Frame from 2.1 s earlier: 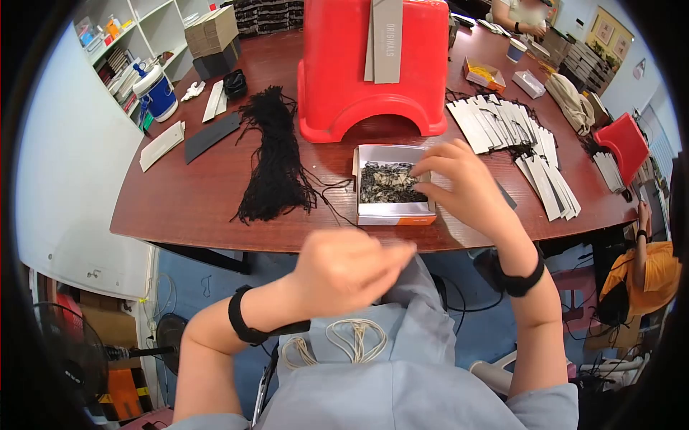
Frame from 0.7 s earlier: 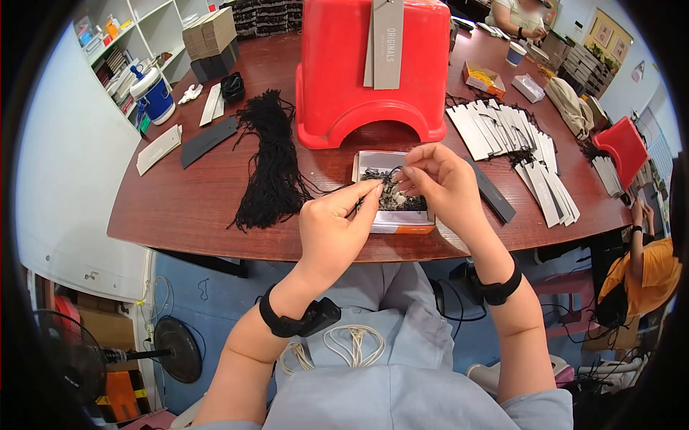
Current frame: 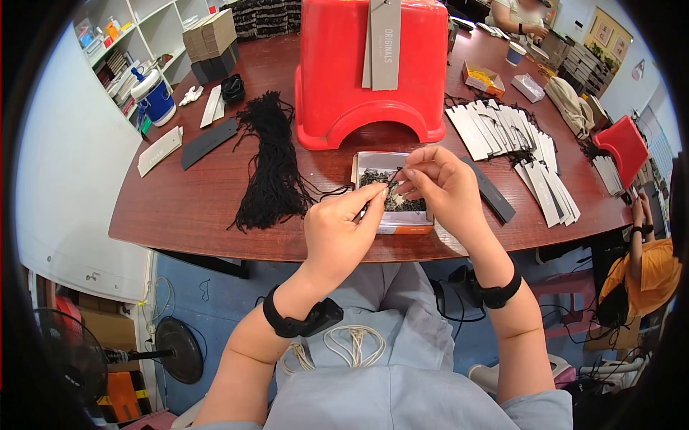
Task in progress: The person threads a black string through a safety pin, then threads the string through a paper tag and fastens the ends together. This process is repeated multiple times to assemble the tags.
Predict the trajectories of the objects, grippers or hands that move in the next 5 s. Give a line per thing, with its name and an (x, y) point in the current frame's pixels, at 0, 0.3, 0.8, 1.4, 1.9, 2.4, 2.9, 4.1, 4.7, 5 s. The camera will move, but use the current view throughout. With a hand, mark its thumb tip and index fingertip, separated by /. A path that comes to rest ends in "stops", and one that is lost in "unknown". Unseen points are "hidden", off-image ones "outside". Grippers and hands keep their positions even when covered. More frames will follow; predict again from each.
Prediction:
black string: (388, 183) (388, 180) (410, 273) (391, 249) (402, 270) (423, 268) (402, 230) (426, 235) (417, 267) (422, 268)
left hand: (381, 196)/(382, 185) (383, 191)/(383, 180) (422, 290)/(432, 280) (372, 236)/(393, 241) (404, 295)/(416, 293) (407, 292)/(416, 285) (369, 232)/(384, 234) (417, 256)/(420, 233) (414, 267)/(424, 256) (407, 267)/(419, 261)
right hand: (412, 170)/(409, 162) (404, 183)/(405, 170) (434, 205)/(384, 205) (416, 272)/(392, 291) (439, 252)/(422, 248) (420, 250)/(416, 235) (418, 249)/(423, 225) (439, 225)/(448, 219) (429, 251)/(417, 255) (428, 250)/(416, 254)

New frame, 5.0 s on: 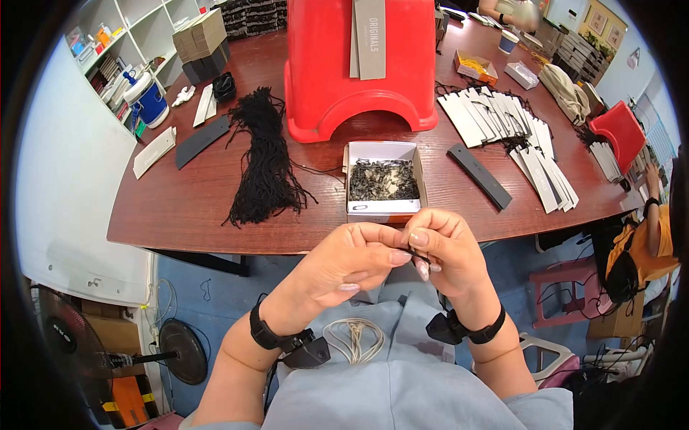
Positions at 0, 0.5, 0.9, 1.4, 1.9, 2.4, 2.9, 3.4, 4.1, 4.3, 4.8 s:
black string: (415, 255) (416, 250) (403, 227) (398, 227) (405, 226) (400, 221) (419, 236) (411, 227) (417, 238) (416, 246) (405, 231)
left hand: (398, 254)/(412, 248) (407, 251)/(412, 245) (392, 229)/(395, 223) (388, 225)/(387, 218) (397, 236)/(400, 229) (397, 232)/(400, 224) (399, 240)/(409, 234) (397, 235)/(400, 221) (394, 259)/(410, 229) (399, 272)/(413, 230) (371, 233)/(374, 230)
right hand: (419, 235)/(408, 240) (418, 231)/(408, 239) (418, 238)/(417, 218) (432, 218)/(427, 208) (413, 232)/(412, 223) (411, 231)/(413, 219) (431, 228)/(425, 204) (419, 237)/(411, 223) (432, 228)/(429, 222) (438, 227)/(437, 220) (441, 236)/(445, 216)

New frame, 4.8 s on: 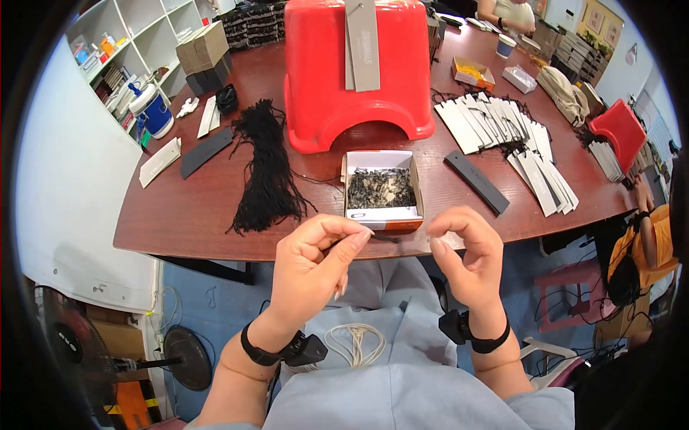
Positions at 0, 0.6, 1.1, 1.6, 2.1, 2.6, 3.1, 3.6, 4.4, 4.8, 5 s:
black string: (396, 236) (411, 239) (447, 173) (407, 59) (399, 43) (364, 14) (390, 35) (380, 47) (431, 144) (417, 209) (426, 188)
grey ORIGINALS paper tag: (365, 45) (365, 45) (365, 45) (373, 47) (368, 52) (365, 51) (376, 63) (367, 91) (388, 219) (384, 254) (375, 263)
left hand: (363, 239)/(366, 236) (361, 237)/(364, 233) (375, 98)/(376, 92) (361, 73)/(357, 63) (362, 37)/(364, 53) (355, 42)/(360, 54) (353, 63)/(354, 39) (350, 91)/(352, 67) (369, 221)/(377, 196) (364, 255)/(383, 229) (359, 266)/(376, 243)
right hand: (432, 241)/(436, 222) (443, 268)/(434, 269) (407, 102)/(399, 122) (387, 56)/(395, 61) (395, 43)/(397, 55) (355, 18)/(359, 39) (391, 5)/(368, 24) outside/(381, 9) (463, 97)/(427, 79) (425, 198)/(400, 156) (452, 144)/(445, 135)

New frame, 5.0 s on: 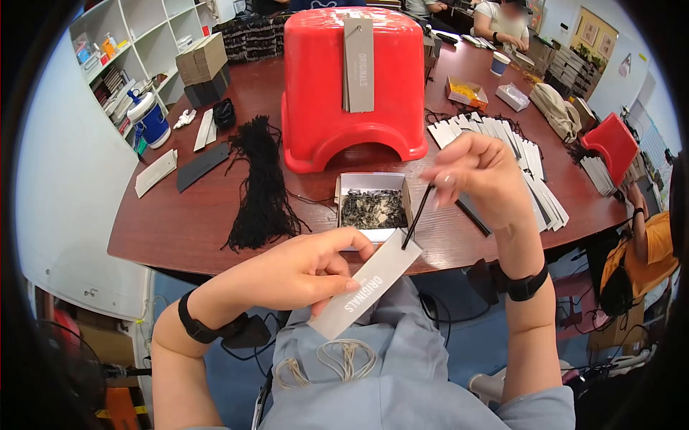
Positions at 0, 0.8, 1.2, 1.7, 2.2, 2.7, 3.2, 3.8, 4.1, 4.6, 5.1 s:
black string: (418, 215) (408, 262) (438, 229) (395, 204) (423, 237) (427, 204) (373, 158) (488, 178) (487, 177) hidden hidden
grey ORIGINALS paper tag: (367, 284) (357, 304) (361, 313) (327, 285) (333, 318) (364, 299) (401, 211) (523, 193) (522, 193) (506, 204) (506, 204)
left hand: (352, 287)/(368, 265) (334, 305)/(377, 247) (340, 321)/(379, 263) (316, 285)/(330, 231) (318, 319)/(341, 266) (344, 308)/(362, 259) (385, 220)/(370, 186) (376, 246)/(379, 216) (366, 254)/(369, 224) (303, 223)/(308, 207) (314, 208)/(314, 197)
right hand: (443, 173)/(437, 164) (462, 251)/(471, 240) (494, 156)/(501, 155) (451, 215)/(457, 196) (456, 187)/(449, 162) (462, 132)/(455, 111) (408, 229)/(412, 240) (523, 209)/(531, 201) (522, 208)/(527, 203) (523, 206)/(532, 191) (489, 211)/(490, 198)

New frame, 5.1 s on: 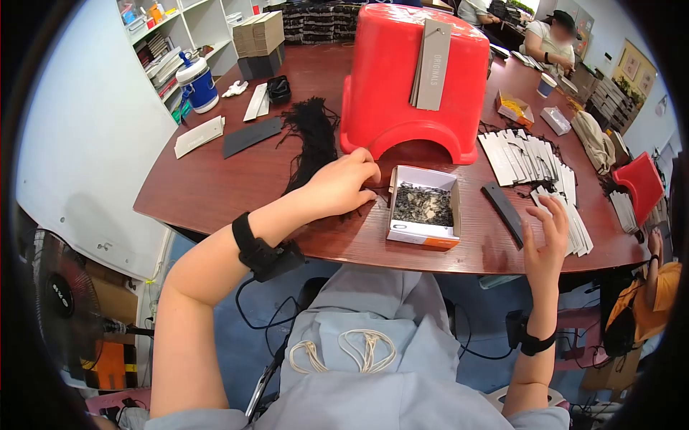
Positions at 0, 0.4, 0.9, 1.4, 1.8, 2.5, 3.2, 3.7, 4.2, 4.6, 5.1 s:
black string: (376, 190) (421, 188) (413, 206) (427, 197) (430, 206) (431, 211) (400, 238) (401, 273) (384, 279) (439, 282) (444, 263)
small safety pin: hidden hidden (427, 193) (434, 198) (433, 209) (433, 212) hidden hidden hidden hidden hidden
left hand: (368, 194)/(369, 183) (415, 199)/(415, 197) (407, 210)/(407, 205) (418, 207)/(418, 201) (423, 213)/(425, 203) (422, 219)/(425, 206) (440, 304)/(447, 298) (382, 272)/(390, 275) (374, 239)/(384, 234) (426, 273)/(438, 269) (425, 259)/(434, 255)
right hand: (531, 223)/(533, 210) (447, 215)/(445, 201) (435, 198)/(437, 194) (441, 204)/(444, 201) (439, 216)/(440, 213) (441, 219)/(443, 216) (460, 252)/(430, 233) (402, 326)/(395, 318) (380, 342)/(382, 331) (472, 269)/(474, 247) (463, 261)/(460, 251)

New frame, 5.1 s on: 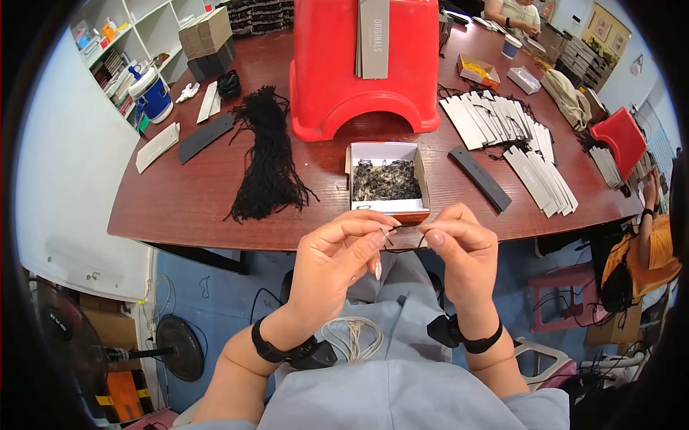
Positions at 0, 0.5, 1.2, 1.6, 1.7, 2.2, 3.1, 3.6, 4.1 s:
black string: (404, 243) (408, 238) (414, 241) (409, 228) (406, 229) (403, 253) (413, 255) (410, 247) (408, 234)
left hand: (381, 241)/(391, 235) (391, 247)/(400, 241) (403, 241)/(410, 243) (396, 254)/(403, 233) (395, 249)/(402, 219) (402, 258)/(404, 218) (401, 255)/(406, 256) (403, 258)/(409, 257) (398, 243)/(404, 235)
right hand: (428, 237)/(423, 227) (414, 238)/(409, 225) (424, 229)/(415, 230) (447, 225)/(444, 221) (420, 234)/(421, 226) (419, 233)/(410, 232) (418, 237)/(403, 242) (422, 228)/(415, 216) (411, 245)/(415, 230)

